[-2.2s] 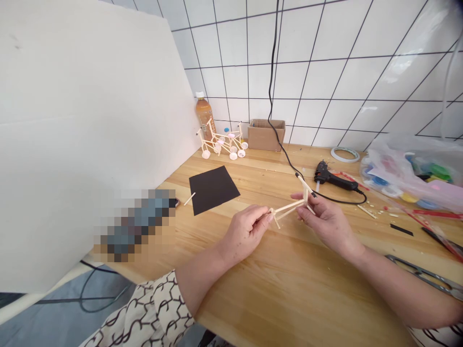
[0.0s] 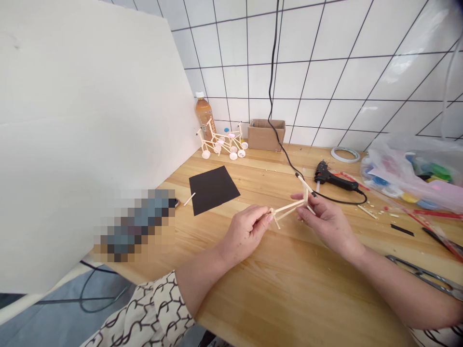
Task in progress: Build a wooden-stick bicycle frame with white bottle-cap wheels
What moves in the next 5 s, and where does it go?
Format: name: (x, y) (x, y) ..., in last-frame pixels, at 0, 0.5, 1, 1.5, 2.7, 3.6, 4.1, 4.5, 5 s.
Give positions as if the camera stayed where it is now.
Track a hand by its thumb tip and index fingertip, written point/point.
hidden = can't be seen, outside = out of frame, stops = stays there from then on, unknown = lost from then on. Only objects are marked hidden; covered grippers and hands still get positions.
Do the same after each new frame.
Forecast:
wooden-stick bicycle frame: (293, 205) (293, 205) (293, 206) (293, 206) (295, 204) (302, 201) (300, 200) (297, 200) (295, 200)
left hand: (271, 215)/(272, 225) (271, 215)/(271, 226) (272, 216)/(270, 225) (272, 217)/(270, 224) (274, 213)/(272, 226) (284, 206)/(280, 222) (280, 205)/(278, 218) (276, 205)/(275, 216) (274, 207)/(274, 217)

